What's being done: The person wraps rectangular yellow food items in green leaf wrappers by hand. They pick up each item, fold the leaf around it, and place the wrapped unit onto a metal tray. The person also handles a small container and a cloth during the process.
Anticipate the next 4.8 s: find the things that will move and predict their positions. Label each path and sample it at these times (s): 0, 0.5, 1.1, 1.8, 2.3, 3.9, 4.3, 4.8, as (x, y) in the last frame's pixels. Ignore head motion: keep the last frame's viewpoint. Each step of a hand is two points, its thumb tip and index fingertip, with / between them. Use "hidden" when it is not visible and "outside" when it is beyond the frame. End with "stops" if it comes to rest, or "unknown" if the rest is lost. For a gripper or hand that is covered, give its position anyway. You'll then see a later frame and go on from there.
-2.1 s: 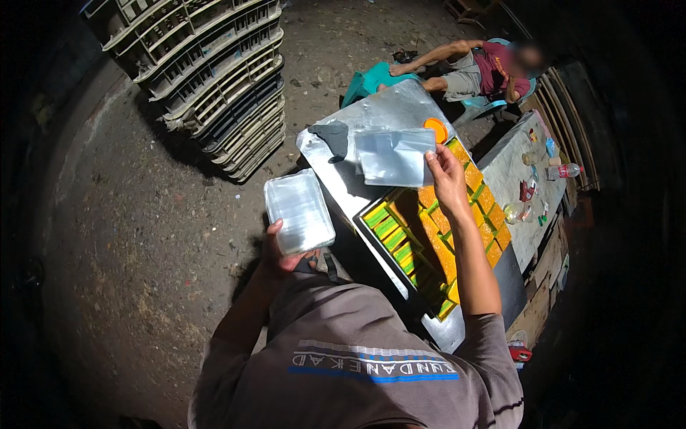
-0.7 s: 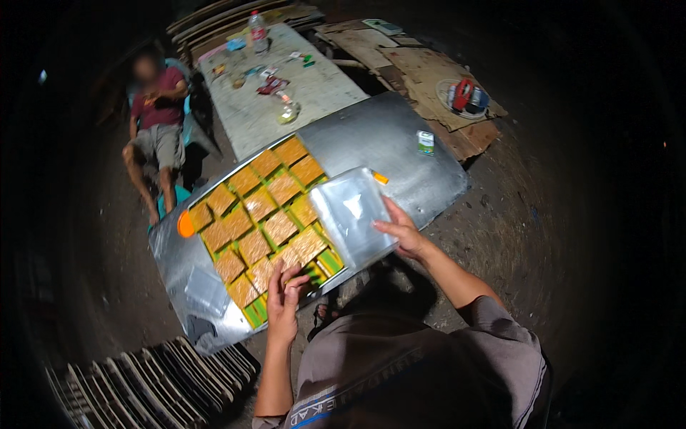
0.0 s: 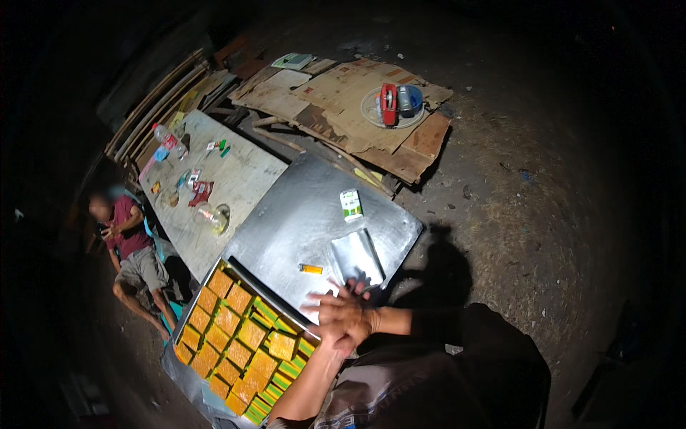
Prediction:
red tape dispenser: (388, 104) (388, 104) (388, 104) (392, 102) (400, 114) (432, 132) stops
clear plastic jar of paper labels: hidden hidden hidden hidden (389, 95) (389, 125) (370, 179) (374, 238)
orange jar lid: hidden hidden hidden hidden (388, 85) (383, 133) (376, 175) (378, 213)
left hand: (329, 298)/(344, 285) (404, 289)/(404, 245) (316, 226)/(304, 220) (403, 147)/(393, 146) (393, 137)/(388, 138) (404, 146)/(370, 136) (389, 189)/(359, 172) (391, 235)/(350, 221)
right hand: (334, 351)/(309, 334) (381, 245)/(363, 233) (383, 168)/(396, 155) (384, 119)/(397, 113) (413, 134)/(415, 128) (397, 129)/(384, 105) (387, 178)/(357, 152) (400, 208)/(365, 220)

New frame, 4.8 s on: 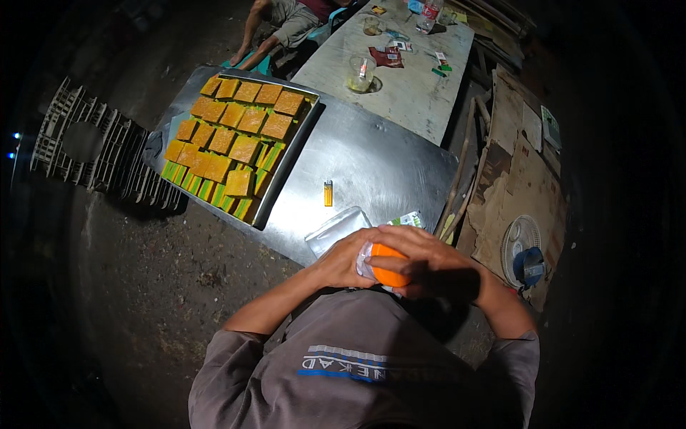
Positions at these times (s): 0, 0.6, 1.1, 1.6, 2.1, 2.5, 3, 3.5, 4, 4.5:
clear plastic jar of paper labels: (366, 261) (352, 219) (346, 217) (326, 219) (335, 209) (358, 192) (352, 165) (338, 155) stops
orange jar lid: (390, 265) (402, 196) stops
bunch of white paper labels: hidden hidden hidden hidden (354, 197) (384, 171) (388, 147) (382, 154) (339, 149) (201, 132)
left hand: (372, 277)/(380, 230) (351, 245)/(332, 197) (345, 239)/(336, 195) (327, 240)/(319, 196) (333, 232)/(322, 185) (355, 217)/(342, 173) (357, 190)/(333, 148) (349, 181)/(322, 145) (276, 244)/(263, 211) (176, 277)/(168, 265)
right hand: (399, 289)/(378, 253) (389, 195)/(393, 176) (353, 230)/(356, 200) (336, 225)/(334, 205) (355, 203)/(354, 191) (378, 176)/(378, 169) (387, 148)/(388, 144) (382, 156)/(383, 151) (344, 152)/(349, 144) (205, 132)/(210, 126)

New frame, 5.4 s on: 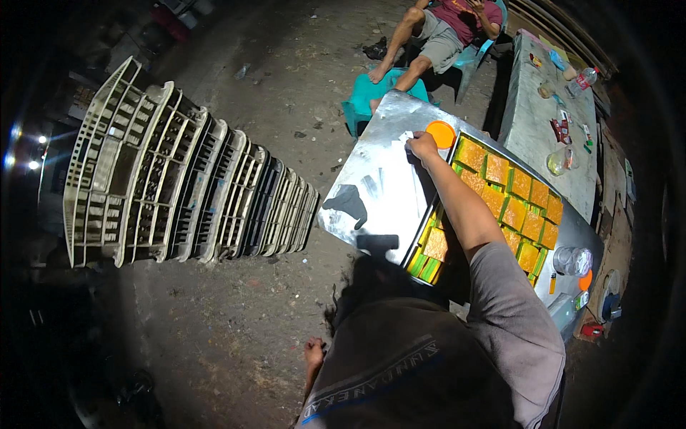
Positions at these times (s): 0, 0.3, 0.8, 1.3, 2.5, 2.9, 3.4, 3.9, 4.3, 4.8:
dark gray cloth: (346, 204) (346, 204) (346, 204) (346, 204) (338, 199) (338, 194) (331, 192) (336, 194) (356, 202) (354, 200)
left hand: (318, 338)/(315, 338) (299, 298)/(293, 295) (316, 235)/(317, 222) (332, 229)/(331, 209) (335, 189)/(341, 176) (331, 188)/(344, 182) (324, 180)/(334, 171) (339, 193)/(336, 181) (325, 232)/(321, 211) (295, 262)/(293, 252)
right hand: (406, 142)/(411, 136) (402, 169)/(406, 155) (389, 205)/(406, 192) (358, 209)/(367, 191) (364, 192)/(341, 188) (332, 201)/(342, 184) (333, 202)/(351, 180) (333, 234)/(340, 211) (391, 211)/(409, 197) (355, 215)/(358, 200)

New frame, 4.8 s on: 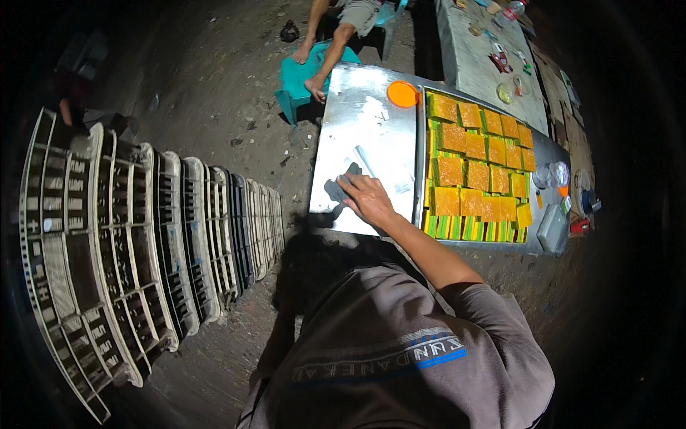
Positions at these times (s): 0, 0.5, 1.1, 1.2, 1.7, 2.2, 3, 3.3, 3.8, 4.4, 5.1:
dark gray cloth: (342, 187) (338, 221) (338, 205) (337, 205) (341, 187) stops
single clear plastic wrapper: hidden hidden hidden hidden hidden hidden hidden (364, 178) (382, 183) (363, 180) (383, 174)
left hand: (299, 272)/(290, 263) (332, 206)/(329, 206) (333, 212)/(334, 198) (329, 213)/(330, 202) (343, 220)/(333, 201) (354, 217)/(349, 200) (364, 201)/(358, 190) (357, 169)/(360, 163) (355, 159)/(369, 162) (353, 161)/(366, 165) (373, 154)/(361, 167)
right hand: (347, 201)/(345, 185) (342, 212)/(340, 210) (346, 200)/(349, 199) (348, 201)/(349, 199) (376, 185)/(384, 167) (379, 179)/(381, 169) (377, 180)/(379, 171) (377, 197)/(401, 171) (417, 180)/(415, 170) (432, 174)/(436, 162) (400, 174)/(401, 173)

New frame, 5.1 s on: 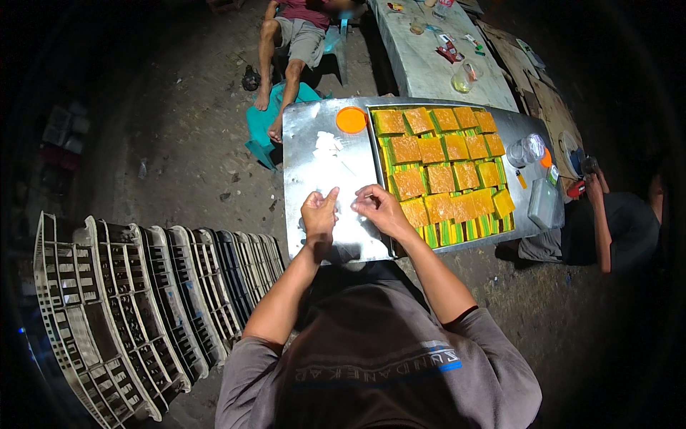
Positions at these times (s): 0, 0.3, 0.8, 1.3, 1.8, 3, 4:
single clear plastic wrapper: (345, 204) (394, 190) (361, 217) (345, 243) (338, 251) (342, 221) (330, 214)
left hand: (332, 188)/(325, 202) (331, 187)/(323, 191) (359, 222)/(364, 227) (328, 240)/(331, 241) (328, 242)/(331, 246) (329, 209)/(332, 222) (305, 192)/(331, 199)
right hand: (359, 201)/(362, 199) (397, 176)/(396, 177) (362, 204)/(362, 196) (355, 235)/(354, 231) (339, 244)/(337, 236) (363, 194)/(365, 195) (392, 135)/(387, 108)

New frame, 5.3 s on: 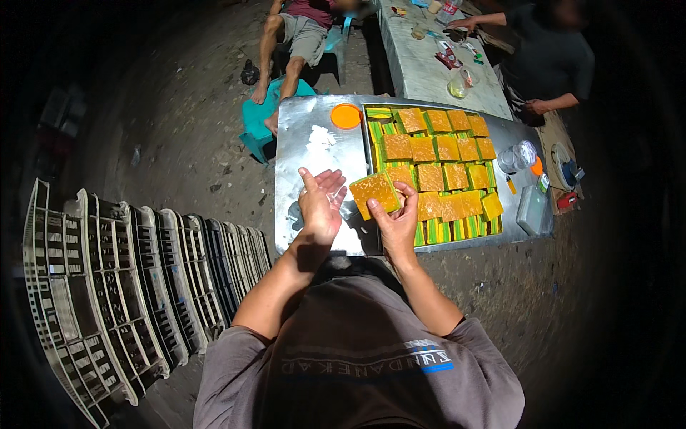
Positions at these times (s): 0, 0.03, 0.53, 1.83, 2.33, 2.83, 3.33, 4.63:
single clear plastic wrapper: (331, 195) (331, 195) (337, 191) (354, 206) (351, 208) (347, 213) (322, 230) (447, 278)
yellow and green layered cake slice: (374, 195) (374, 195) (371, 194) (366, 218) (368, 219) (355, 218) (331, 236) (467, 285)
left hand: (300, 170)/(328, 171) (301, 170)/(329, 171) (350, 191)/(333, 168) (358, 216)/(350, 190) (352, 211)/(353, 195) (342, 212)/(350, 202) (327, 231)/(335, 212) (448, 274)/(444, 256)
right hand: (371, 201)/(395, 181) (369, 201)/(393, 180) (367, 200)/(381, 177) (367, 227)/(368, 193) (364, 235)/(363, 196) (353, 231)/(358, 201) (339, 250)/(345, 226) (455, 289)/(458, 262)

